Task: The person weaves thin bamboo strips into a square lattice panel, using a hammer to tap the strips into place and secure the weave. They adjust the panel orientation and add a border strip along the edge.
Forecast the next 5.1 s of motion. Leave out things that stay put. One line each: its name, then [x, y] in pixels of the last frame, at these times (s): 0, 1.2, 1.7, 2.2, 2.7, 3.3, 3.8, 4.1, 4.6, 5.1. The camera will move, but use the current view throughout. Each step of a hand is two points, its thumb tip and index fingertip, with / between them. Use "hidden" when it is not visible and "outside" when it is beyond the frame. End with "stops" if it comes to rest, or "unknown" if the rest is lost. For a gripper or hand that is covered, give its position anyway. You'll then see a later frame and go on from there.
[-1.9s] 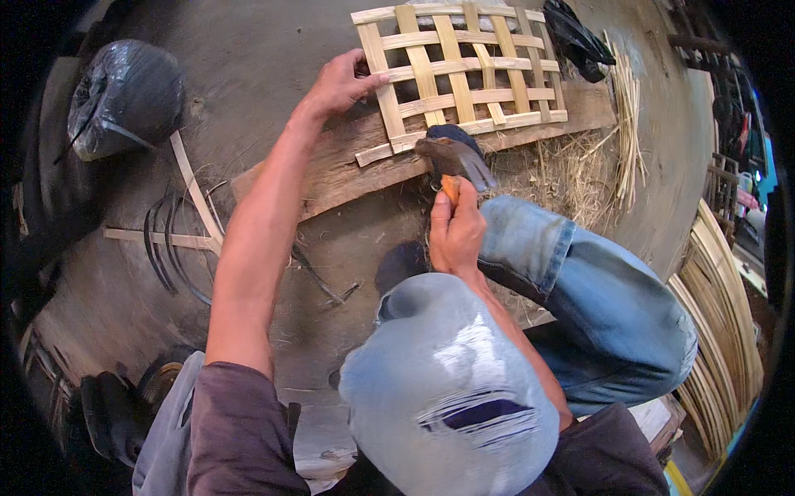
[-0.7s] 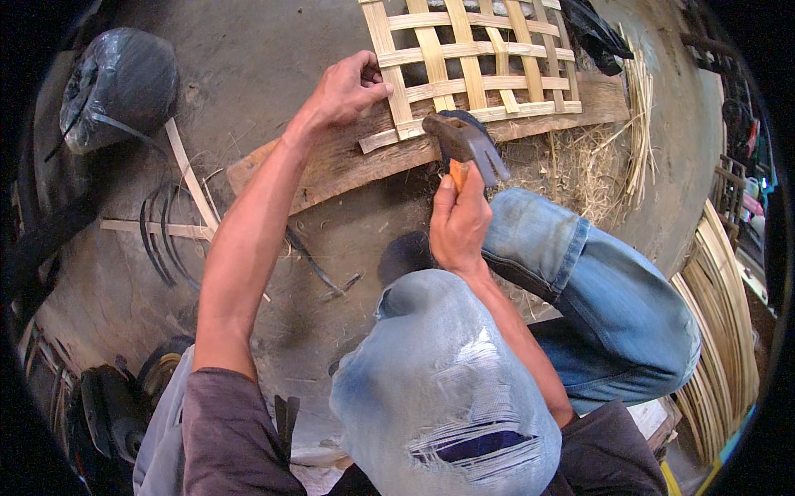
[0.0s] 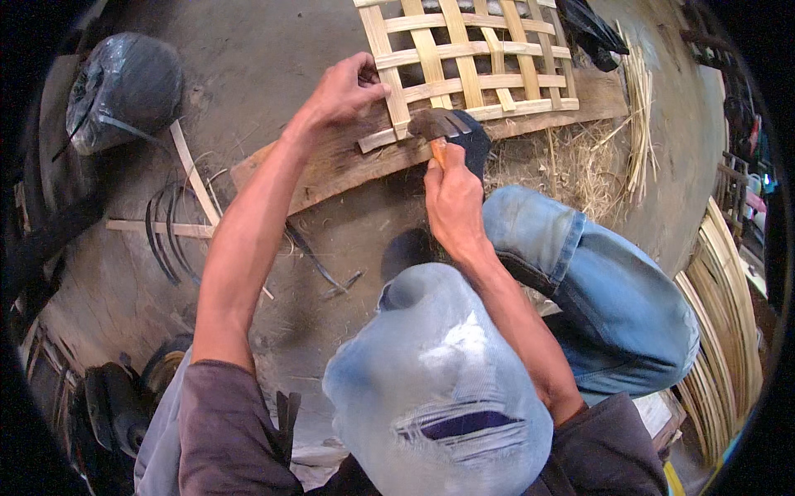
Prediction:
claw hammer with orange and green handle: [440, 149] [431, 152] [516, 16] [567, 219] [557, 235] stops
left hand: [387, 94]/[378, 71] [386, 88]/[377, 67] [381, 68]/[370, 68] [345, 62]/[339, 72] [270, 58]/[264, 51] [242, 120]/[238, 114] [261, 94]/[253, 90] [271, 98]/[263, 92] [269, 103]/[263, 99] [267, 105]/[262, 102]
right hand: [436, 164]/[446, 145] [419, 163]/[432, 160] [497, 20]/[510, 17] [562, 226]/[567, 218] [632, 178]/[630, 181] [629, 163]/[631, 160] [644, 185]/[646, 187] [645, 188]/[646, 189] [636, 187]/[639, 186] [652, 171]/[655, 169]

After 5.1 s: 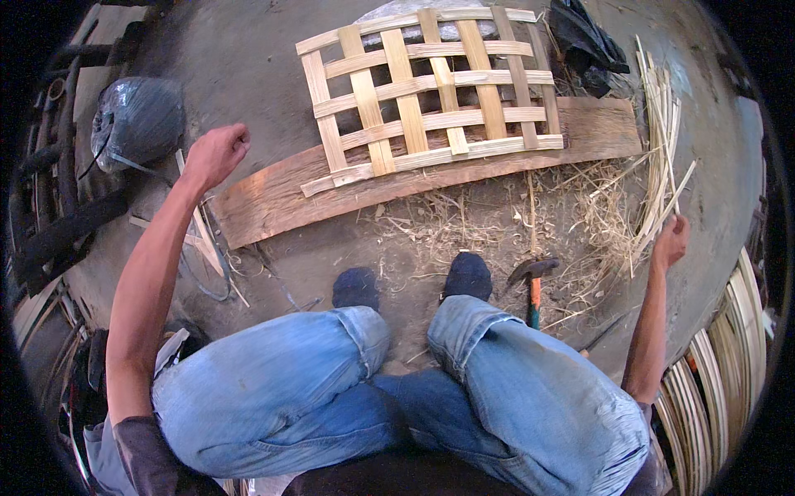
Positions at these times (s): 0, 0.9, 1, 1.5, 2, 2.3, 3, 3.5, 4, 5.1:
left hand: [242, 145]/[240, 141] [323, 150]/[325, 143] [324, 150]/[324, 144] [324, 147]/[325, 142] [325, 148]/[324, 144] [326, 146]/[326, 138] [317, 148]/[321, 139] [326, 142]/[327, 138] [333, 140]/[329, 140] [345, 130]/[340, 143]
right hand: [673, 218]/[677, 216] [554, 127]/[554, 122] [568, 129]/[559, 117] [547, 145]/[544, 132] [546, 144]/[543, 136] [543, 139]/[542, 141] [551, 138]/[556, 137] [537, 145]/[534, 131] [493, 143]/[492, 129] [452, 154]/[454, 153]

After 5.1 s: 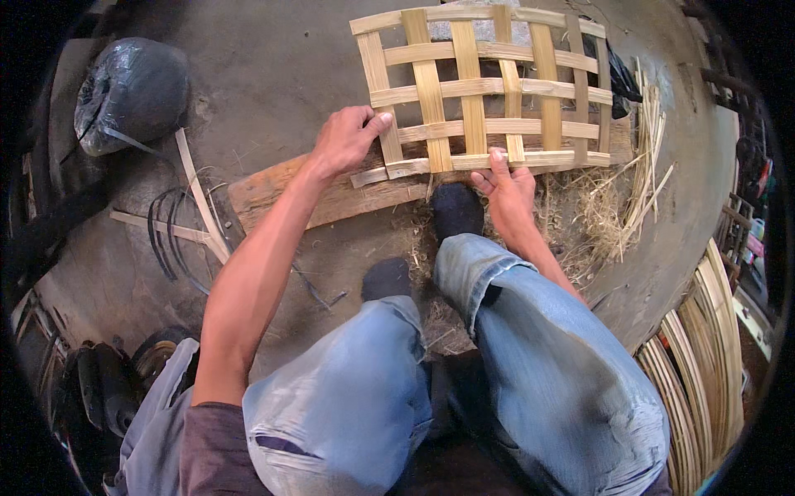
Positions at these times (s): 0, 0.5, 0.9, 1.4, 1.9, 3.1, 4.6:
woven bamboo lattice panel: [489, 89] [486, 84] [489, 85] [496, 88] [497, 86] [504, 83] [518, 15]
left hand: [390, 116]/[376, 129] [394, 117]/[381, 123] [396, 115]/[385, 120] [392, 117]/[383, 121] [399, 116]/[389, 119] [392, 125]/[383, 115] [384, 20]/[397, 28]
right hand: [495, 151]/[490, 149] [483, 150]/[473, 146] [483, 149]/[470, 156] [483, 154]/[471, 156] [483, 151]/[473, 146] [482, 146]/[475, 142] [552, 68]/[519, 74]

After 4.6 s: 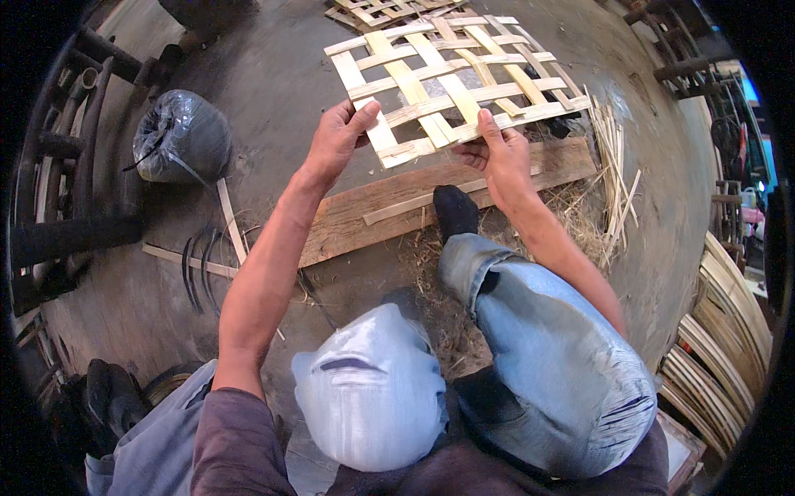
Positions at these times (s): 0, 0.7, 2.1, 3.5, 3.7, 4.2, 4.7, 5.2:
woven bamboo lattice panel: [453, 81] [425, 115] [443, 90] [430, 218] [465, 221] stops
claw hammer with orange and green handle: [537, 284] [537, 284] [537, 284] [579, 255] [555, 186] [553, 176] [545, 202] [543, 182]
flat wide bamboo strip: [450, 193] [449, 191] [532, 152] stops
left hand: [373, 100]/[382, 106] [358, 140]/[364, 144] [317, 110]/[311, 111] [410, 166]/[404, 151] [429, 194]/[423, 166] [431, 215]/[424, 182] [429, 207]/[425, 177] [435, 202]/[424, 170]
right hand: [482, 110]/[465, 122] [483, 193]/[476, 181] [476, 109]/[469, 90] [582, 259]/[571, 258] [565, 198]/[551, 188] [553, 196]/[544, 158] [534, 211]/[536, 183] [546, 195]/[536, 174]

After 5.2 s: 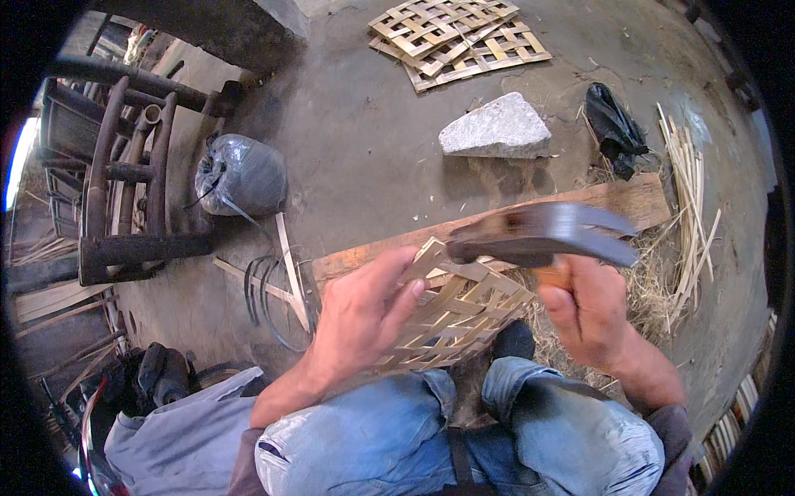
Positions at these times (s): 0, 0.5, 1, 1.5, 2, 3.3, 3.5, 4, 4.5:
woven bamboo lattice panel: [450, 310] [449, 304] [486, 262] [507, 258] [503, 259] [501, 257] [503, 257] [496, 253] [494, 202]
claw hammer with orange and green handle: [554, 267] [556, 283] [577, 220] [510, 228] [454, 203] [439, 196] [444, 198] [511, 195] [547, 272]
left hand: [420, 285]/[414, 251] [415, 273]/[411, 237] [405, 198]/[409, 185] [429, 224]/[413, 208] [429, 229]/[420, 224] [427, 230]/[419, 224] [429, 229]/[420, 223] [428, 233]/[423, 233] [383, 204]/[390, 189]
right hand: [535, 295]/[536, 263] [530, 299]/[534, 274] [569, 240]/[570, 222] [513, 240]/[515, 225] [467, 216]/[469, 206] [452, 211]/[457, 202] [459, 205]/[468, 197] [505, 221]/[518, 196] [527, 281]/[537, 254]

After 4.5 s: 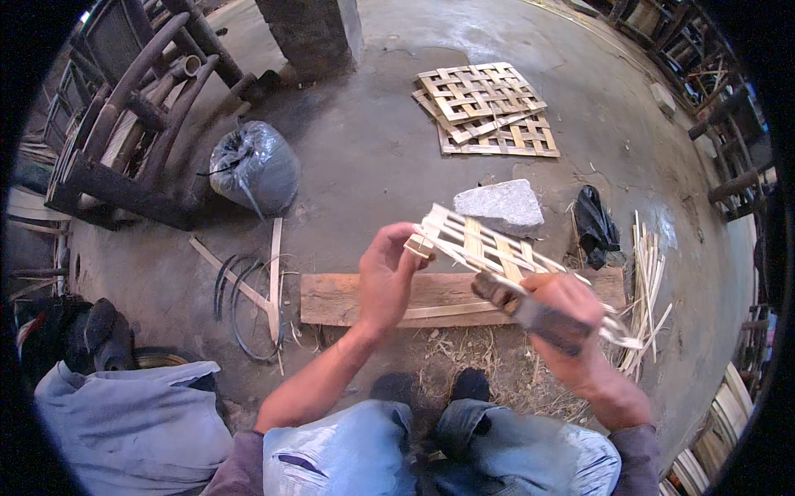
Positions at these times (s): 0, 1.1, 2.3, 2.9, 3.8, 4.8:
woven bamboo lattice panel: [509, 263] [451, 282] [451, 293] [473, 293] [466, 338] [466, 336]
claw hammer with orange and green handle: [547, 316] [450, 326] [548, 287] [559, 281] [506, 299] [440, 265]
left hand: [416, 242]/[422, 232] [356, 297]/[350, 269] [365, 284]/[364, 285] [393, 319]/[398, 301] [405, 284]/[407, 285] [411, 280]/[388, 270]
right hand: [521, 326]/[535, 305] [442, 340]/[448, 319] [543, 288]/[551, 279] [554, 279]/[558, 276] [504, 302]/[506, 300] [437, 274]/[446, 270]

